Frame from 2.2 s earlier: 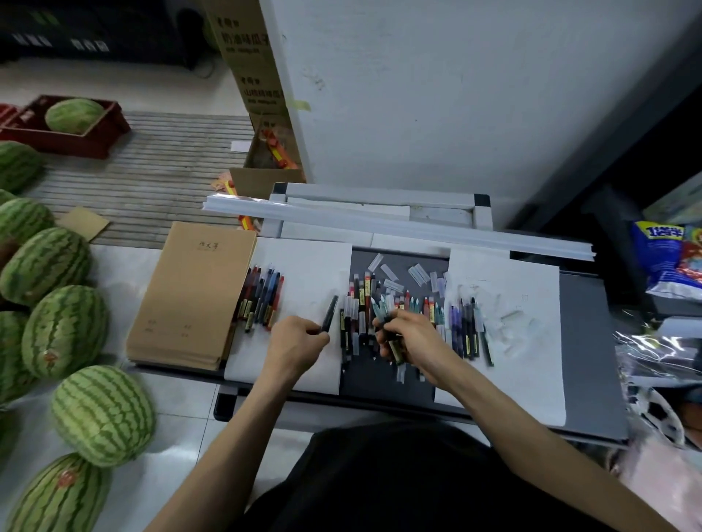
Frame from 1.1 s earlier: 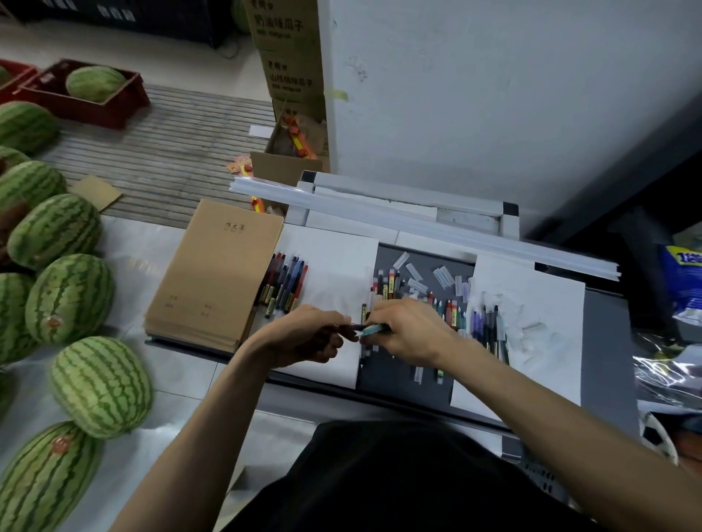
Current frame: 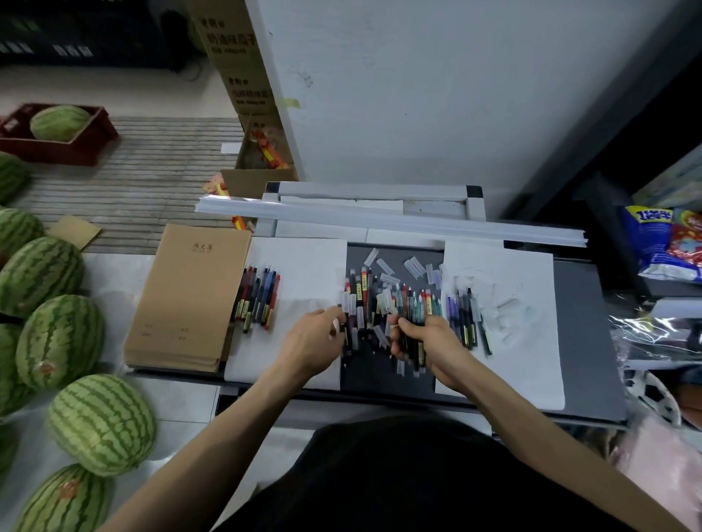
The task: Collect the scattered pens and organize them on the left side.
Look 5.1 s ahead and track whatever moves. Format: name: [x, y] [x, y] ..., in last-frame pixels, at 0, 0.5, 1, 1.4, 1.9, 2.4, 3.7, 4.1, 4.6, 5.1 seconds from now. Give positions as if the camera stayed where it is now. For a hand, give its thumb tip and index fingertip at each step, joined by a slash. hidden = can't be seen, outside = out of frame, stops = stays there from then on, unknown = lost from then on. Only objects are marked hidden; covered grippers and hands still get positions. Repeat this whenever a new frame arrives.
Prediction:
bunch of teal-tipped pens: [411, 332] [415, 335] [414, 337] [416, 337] [422, 339] [434, 340] [432, 317] [386, 278] [368, 280] [364, 291]
bunch of black pens: [343, 332] [343, 345] [336, 327] [328, 318] [327, 319] [310, 310] [353, 266] [307, 308] [318, 304] [325, 305]
pink pen: [348, 296] [348, 296] [348, 296] [348, 296] [348, 296] [348, 296] [348, 296] [348, 296] [348, 296] [340, 308]
red pen: [364, 290] [364, 290] [364, 290] [364, 290] [364, 290] [364, 290] [364, 290] [364, 290] [364, 290] [358, 311]
left hand: [341, 331]/[343, 322] [336, 339]/[341, 335] [336, 343]/[348, 338] [326, 322]/[327, 331] [337, 330]/[331, 349] [318, 320]/[321, 325] [362, 276]/[348, 288] [317, 301]/[318, 307] [333, 317]/[330, 322] [347, 315]/[331, 330]
right hand: [401, 324]/[388, 326] [402, 329]/[390, 332] [403, 327]/[390, 329] [406, 327]/[394, 329] [411, 336]/[407, 330] [414, 335]/[413, 332] [408, 320]/[405, 327] [380, 302]/[391, 300] [389, 295]/[383, 296] [383, 296]/[361, 292]

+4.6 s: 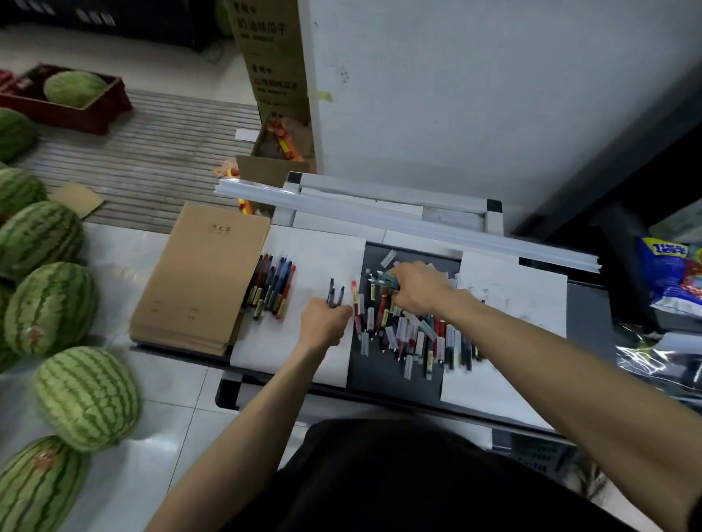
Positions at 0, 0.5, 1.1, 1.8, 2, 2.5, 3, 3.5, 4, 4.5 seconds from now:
bunch of teal-tipped pens: [386, 281] [380, 291] [392, 283] [455, 309] [444, 306] [424, 307] [456, 350] [481, 382] [468, 378] [453, 368]
bunch of black pens: [333, 298] [340, 300] [342, 301] [319, 315] [312, 312] [315, 327] [373, 282] [384, 302] [382, 301] [358, 232]
pink pen: [355, 305] [358, 305] [354, 299] [350, 299] [347, 295] [321, 318] hidden hidden hidden hidden
red pen: [372, 307] [374, 310] [385, 303] [418, 295] [413, 296] [410, 296] hidden hidden hidden hidden
left hand: [346, 313]/[344, 318] [360, 313]/[344, 327] [358, 311]/[347, 330] [339, 300]/[357, 299] [342, 293]/[350, 291] [325, 303]/[326, 310] [368, 292]/[369, 292] [374, 292]/[388, 295] [374, 286]/[384, 289] [372, 245]/[363, 261]
right hand: [405, 297]/[400, 298] [399, 298]/[376, 292] [404, 292]/[412, 292] [420, 299]/[409, 310] [417, 298]/[398, 301] [393, 283]/[394, 300] [420, 325]/[417, 339] [457, 349]/[450, 364] [442, 341]/[436, 357] [426, 331]/[421, 346]

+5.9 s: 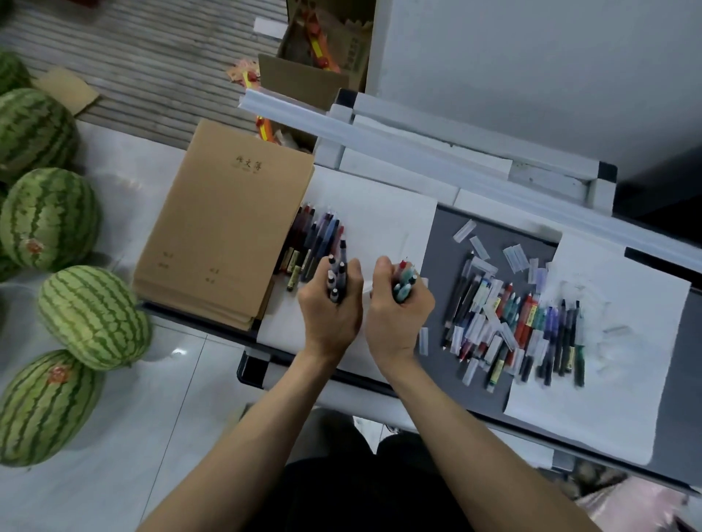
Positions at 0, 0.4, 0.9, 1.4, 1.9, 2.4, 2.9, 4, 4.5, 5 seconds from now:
bunch of teal-tipped pens: [404, 284] [394, 290] [399, 292] [365, 278] [359, 253] [350, 253] [356, 259] [363, 252] stops
bunch of black pens: [337, 276] [340, 290] [349, 291] [320, 244] [310, 219] [312, 231] [311, 241] stops
clear pen cap: hidden hidden hidden hidden hidden hidden [425, 341] [425, 341] [408, 315] [391, 288]
left hand: [348, 258]/[347, 284] [351, 264]/[347, 287] [355, 265]/[350, 289] [332, 241]/[324, 274] [312, 233]/[301, 233] [323, 236]/[301, 231] [318, 241]/[298, 227] [376, 310]/[383, 285] [380, 310]/[377, 293] [396, 287]/[392, 281]
right hand: [385, 260]/[387, 297] [380, 264]/[386, 297] [386, 262]/[387, 293] [348, 258]/[341, 274] [346, 255]/[345, 263] [348, 260]/[353, 270] [361, 266]/[370, 262] [454, 336]/[448, 307] [425, 347]/[421, 317] [434, 345]/[428, 342]

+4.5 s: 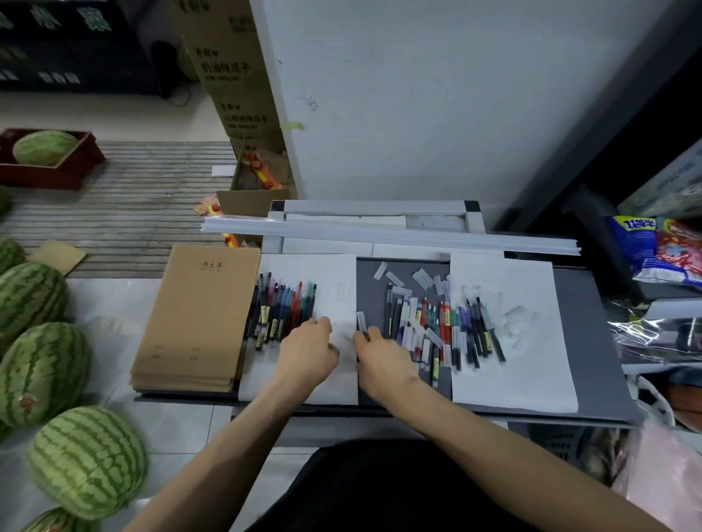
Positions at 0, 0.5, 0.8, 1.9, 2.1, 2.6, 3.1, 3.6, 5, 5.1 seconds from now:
clear pen cap: [345, 335] [327, 319] [337, 328] hidden hidden hidden hidden [541, 310] hidden hidden
clear pen cap: [370, 355] [368, 351] hidden hidden hidden hidden hidden [546, 315] hidden hidden
left hand: [330, 343]/[326, 331] [334, 320]/[331, 317] [347, 335]/[340, 327] [345, 290]/[328, 293] [338, 293]/[327, 302] [356, 287]/[345, 314] [498, 312]/[491, 319] [533, 312]/[538, 304] [392, 318]/[385, 312] [393, 315]/[384, 310]
right hand: [371, 361]/[363, 340] [377, 357]/[373, 357] [385, 363]/[368, 349] [373, 311]/[379, 336] [359, 316]/[373, 311] [391, 329]/[391, 326] [540, 321]/[542, 328] [547, 318]/[548, 316] [463, 334]/[463, 332] [462, 337]/[463, 334]

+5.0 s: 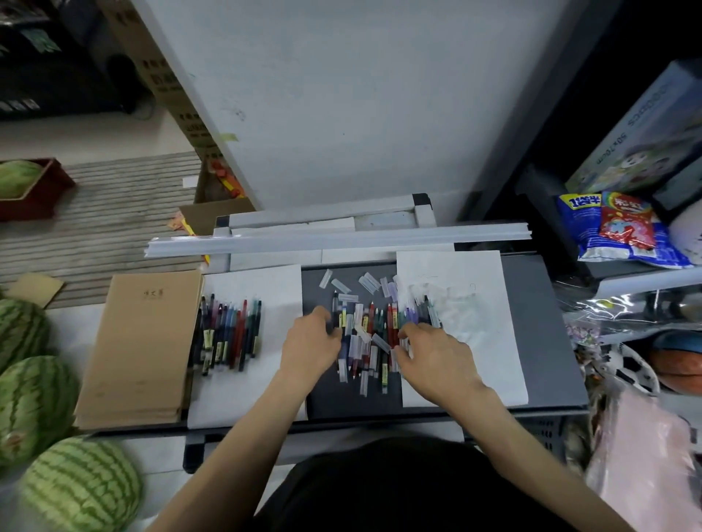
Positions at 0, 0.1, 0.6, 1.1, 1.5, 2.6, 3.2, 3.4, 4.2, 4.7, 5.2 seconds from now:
bunch of black and purple pens: [335, 313] [334, 313] [332, 324] [291, 332] [275, 356] [282, 342] [326, 338] [327, 338] [299, 329] [330, 323] [367, 303]
bunch of dark pens with clear caps: hidden hidden hidden hidden hidden [327, 296] [388, 297] [395, 303] [431, 337] [450, 354] [456, 357]
left hand: [335, 329]/[329, 322] [337, 324]/[329, 320] [333, 327]/[320, 340] [299, 333]/[294, 343] [281, 358]/[278, 365] [294, 349]/[298, 360] [343, 355]/[326, 358] [336, 342]/[326, 356] [295, 310]/[299, 316] [351, 318]/[340, 324] [368, 323]/[360, 325]
right hand: [399, 341]/[404, 337] [398, 344]/[404, 338] [386, 344]/[387, 341] [346, 336]/[325, 335] [340, 335]/[322, 334] [341, 302]/[347, 296] [379, 305]/[391, 316] [387, 304]/[393, 321] [421, 334]/[440, 340] [434, 344]/[425, 352] [434, 361]/[433, 366]

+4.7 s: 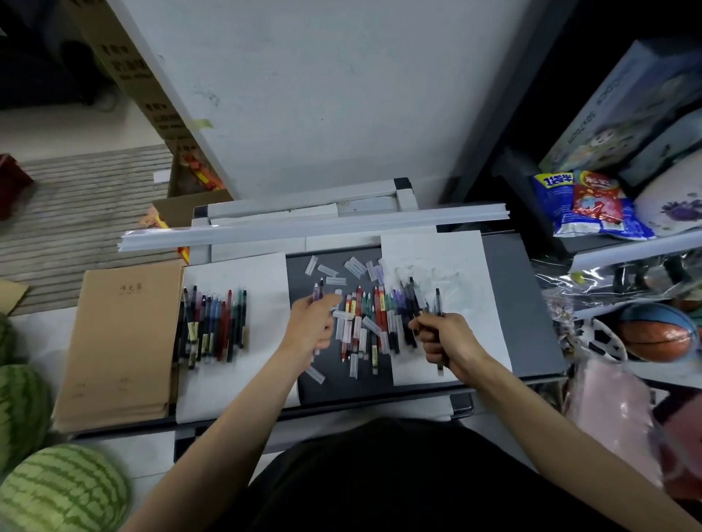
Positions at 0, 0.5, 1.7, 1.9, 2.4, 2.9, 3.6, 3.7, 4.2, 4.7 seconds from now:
bunch of black and purple pens: [318, 307] [354, 286] [313, 275] [285, 304] [251, 367] [253, 375] [265, 375] [267, 376] [271, 349] [272, 351]
bunch of dark pens with clear caps: [438, 331] [443, 333] [426, 335] [393, 329] [333, 329] [327, 338] [317, 327] [313, 318] [354, 274] [330, 302]
left hand: [339, 302]/[328, 308] [356, 307]/[348, 309] [324, 258]/[335, 276] [287, 275]/[302, 292] [237, 337]/[250, 349] [237, 348]/[250, 359] [252, 350]/[263, 360] [254, 349]/[265, 360] [262, 314]/[275, 328] [270, 316]/[279, 331]
right hand: [422, 322]/[413, 331] [422, 339]/[421, 344] [406, 346]/[409, 350] [383, 338]/[389, 349] [337, 337]/[318, 335] [332, 337]/[332, 325] [329, 318]/[333, 316] [319, 315]/[328, 316] [322, 262]/[328, 265] [322, 280]/[313, 284]

